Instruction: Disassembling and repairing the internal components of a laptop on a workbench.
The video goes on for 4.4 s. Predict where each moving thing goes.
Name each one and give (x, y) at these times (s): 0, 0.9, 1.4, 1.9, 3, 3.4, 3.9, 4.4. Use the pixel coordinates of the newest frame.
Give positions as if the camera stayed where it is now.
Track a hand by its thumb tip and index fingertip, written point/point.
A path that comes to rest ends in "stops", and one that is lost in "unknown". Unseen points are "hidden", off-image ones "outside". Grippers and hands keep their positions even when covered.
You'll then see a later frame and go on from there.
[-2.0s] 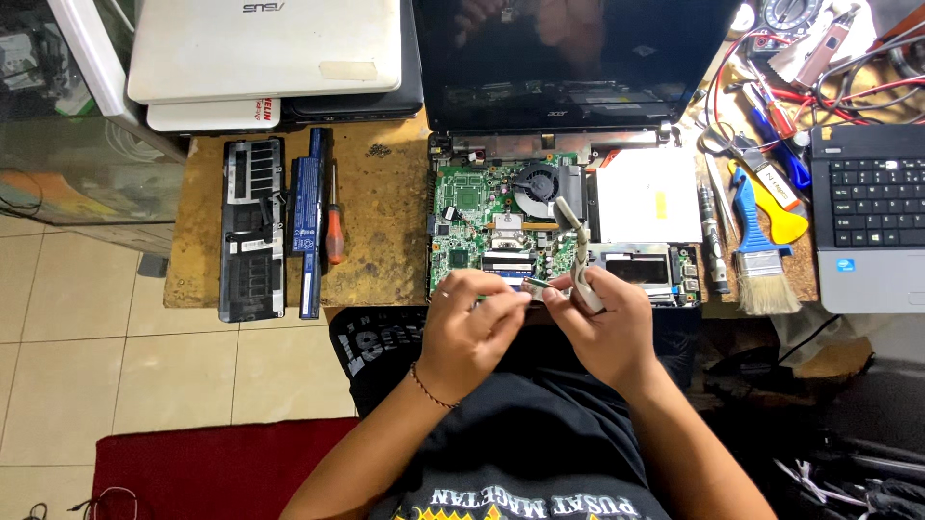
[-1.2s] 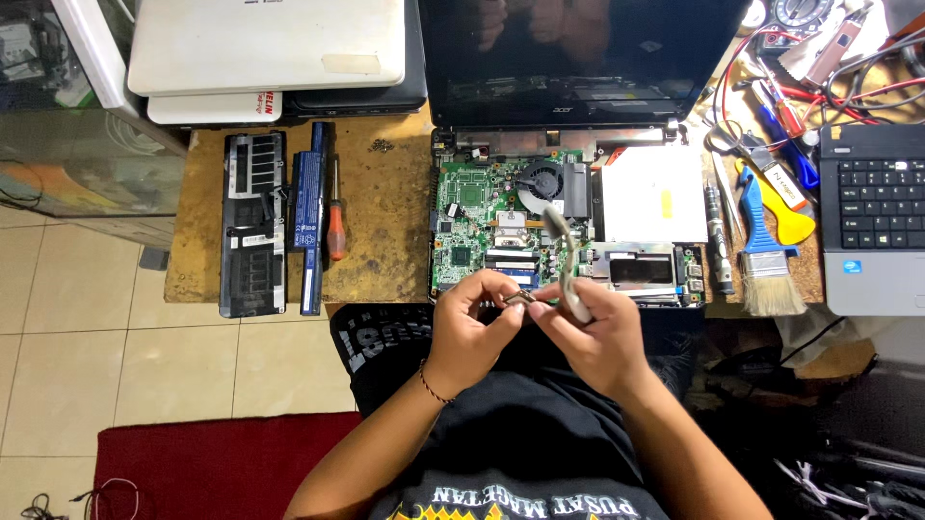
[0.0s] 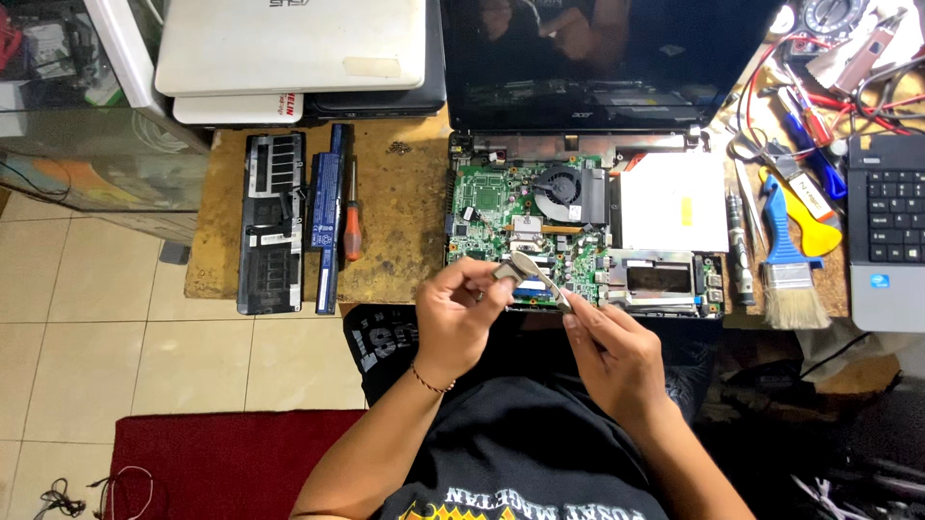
small wireless card: (507, 272) (503, 269) (512, 274) (491, 261) (510, 275) (516, 278) (519, 277) (514, 270)
left hand: (508, 280)/(500, 267) (507, 282)/(500, 269) (515, 285)/(511, 270) (493, 269)/(486, 259) (516, 286)/(508, 275) (520, 289)/(518, 286) (523, 286)/(515, 278) (519, 282)/(514, 273)

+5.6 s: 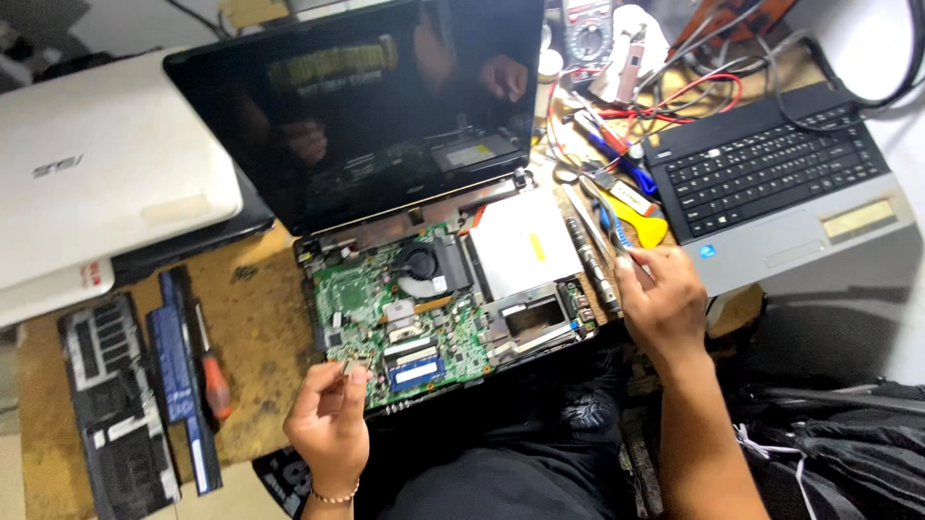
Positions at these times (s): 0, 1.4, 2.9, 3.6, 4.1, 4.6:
white toothbrush: (613, 231) (625, 207) stops
small wireless card: (354, 371) (336, 359) (439, 308) (474, 341) (365, 337) (356, 378)
black and silver precision screwdriver: (591, 263) (578, 238) (454, 340) (510, 282) (468, 310) (422, 339)
left hand: (357, 373)/(352, 371) (337, 366)/(334, 362) (444, 323)/(441, 314) (471, 346)/(470, 343) (366, 352)/(366, 339) (356, 385)/(346, 377)
right hand: (624, 265)/(624, 260) (585, 269)/(594, 262) (443, 290)/(444, 300) (518, 248)/(513, 266) (577, 197)/(586, 191) (384, 351)/(372, 346)

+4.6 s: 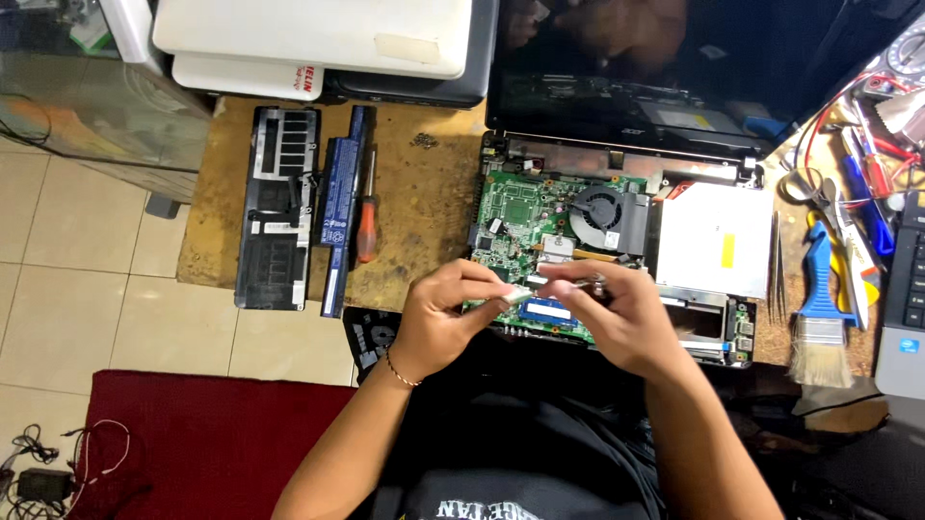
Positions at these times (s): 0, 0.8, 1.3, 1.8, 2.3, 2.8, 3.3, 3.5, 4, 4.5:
small wireless card: (517, 293) (517, 283) (491, 290) (486, 295) stops
black and silver precision screwdriver: (596, 289) (567, 303) (547, 278) (530, 276) (522, 281) (513, 283) (513, 291) (536, 296) (564, 385) (590, 264)
left hand: (513, 299)/(509, 288) (506, 303)/(503, 292) (480, 290)/(482, 279) (476, 290)/(484, 277) (470, 315)/(472, 287) (471, 314)/(475, 289) (470, 314)/(472, 293) (469, 312)/(471, 291) (429, 247)/(429, 233) (442, 228)/(441, 239)
right hand: (555, 282)/(541, 271) (524, 283)/(523, 277) (498, 291)/(499, 269) (503, 295)/(501, 283) (499, 294)/(499, 286) (496, 300)/(498, 287) (500, 299)/(503, 293) (516, 310)/(509, 294) (542, 400)/(535, 398) (594, 291)/(586, 258)

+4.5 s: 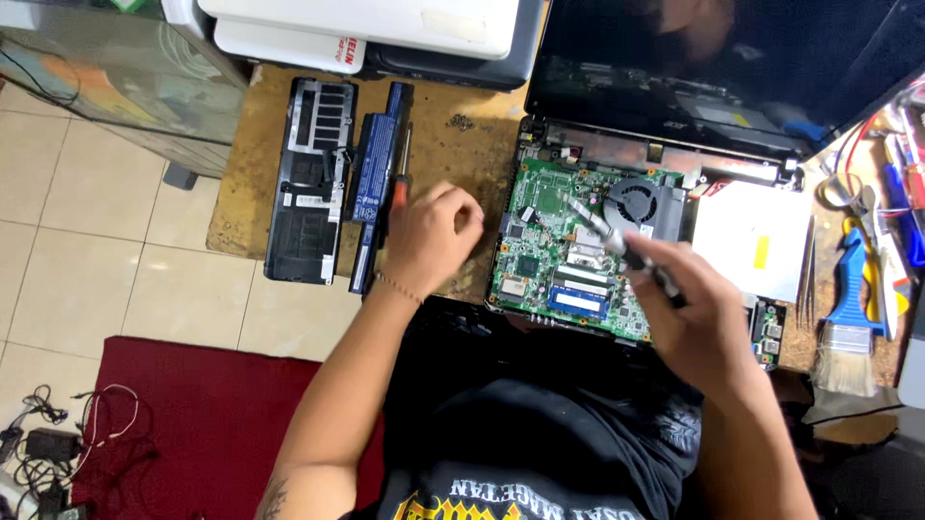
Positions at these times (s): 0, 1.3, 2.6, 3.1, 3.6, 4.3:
black and silver precision screwdriver: (630, 254) (686, 288) (567, 272) hidden hidden hidden
left hand: (476, 212)/(474, 222) (535, 254)/(537, 257) (507, 308)/(514, 287) (508, 309)/(511, 289) (508, 313)/(509, 295) (507, 317)/(508, 293)
right hand: (633, 282)/(626, 248) (663, 280)/(706, 280) (551, 269)/(561, 252) (527, 285)/(528, 276) (513, 273)/(524, 253) (511, 279)/(525, 255)

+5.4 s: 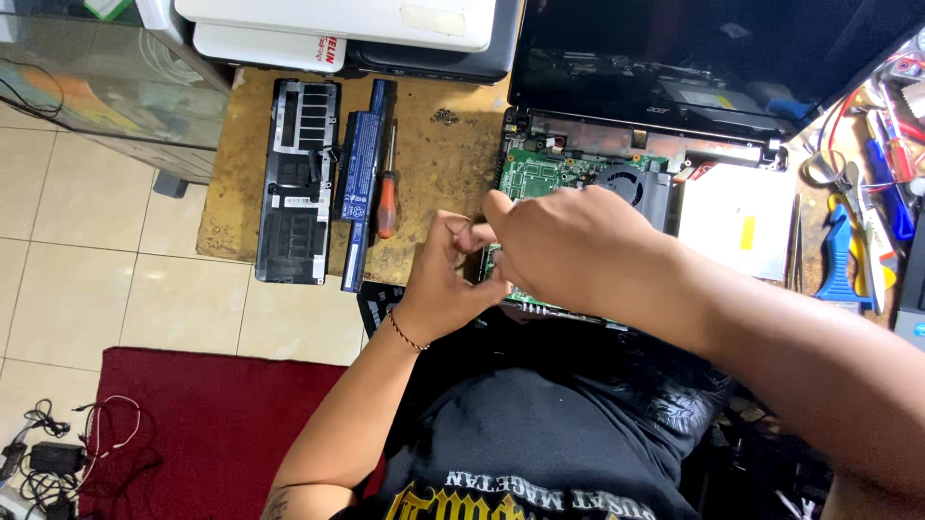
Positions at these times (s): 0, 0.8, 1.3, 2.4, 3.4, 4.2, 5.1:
black and silver precision screwdriver: hidden hidden hidden (605, 258) (636, 321) (642, 275) (516, 248)
left hand: (503, 267)/(463, 251) (494, 270)/(486, 245) (501, 286)/(488, 260) (504, 276)/(500, 258) (617, 303)/(619, 293) (564, 282)/(566, 253) (483, 221)/(460, 190)
right hand: (511, 254)/(514, 215) (515, 250)/(514, 218) (511, 248)/(523, 245) (594, 275)/(600, 257) (678, 341)/(682, 321) (643, 299)/(657, 277) (665, 270)/(684, 245)

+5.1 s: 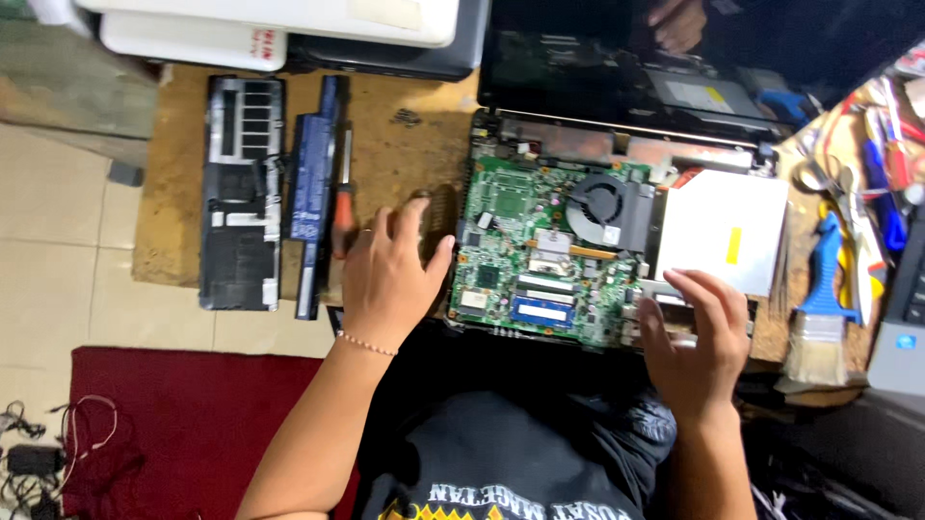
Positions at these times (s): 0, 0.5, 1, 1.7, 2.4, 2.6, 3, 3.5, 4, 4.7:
white toothbrush: (863, 243) (863, 243) (863, 243) (863, 243) (863, 243) (863, 243) (860, 251) outside (891, 88) outside
black and silver precision screwdriver: (486, 268) (408, 254) stops
blue RAM stick: (542, 312) (542, 312) (542, 312) (542, 312) (546, 308) (556, 316) (554, 321) (557, 297) (560, 313) (510, 295)
left hand: (448, 242)/(422, 209) (533, 273)/(514, 220) (541, 310)/(539, 273) (510, 305)/(504, 277) (535, 328)/(552, 314) (551, 335)/(553, 327) (551, 332)/(559, 325) (568, 318)/(563, 309) (571, 328)/(567, 319) (514, 315)/(506, 307)
right hand: (643, 298)/(663, 274) (611, 282)/(639, 248) (618, 294)/(643, 258) (582, 319)/(590, 290) (612, 327)/(617, 300) (752, 312)/(768, 299) (854, 273)/(877, 262) outside (900, 133)/(897, 108) outside

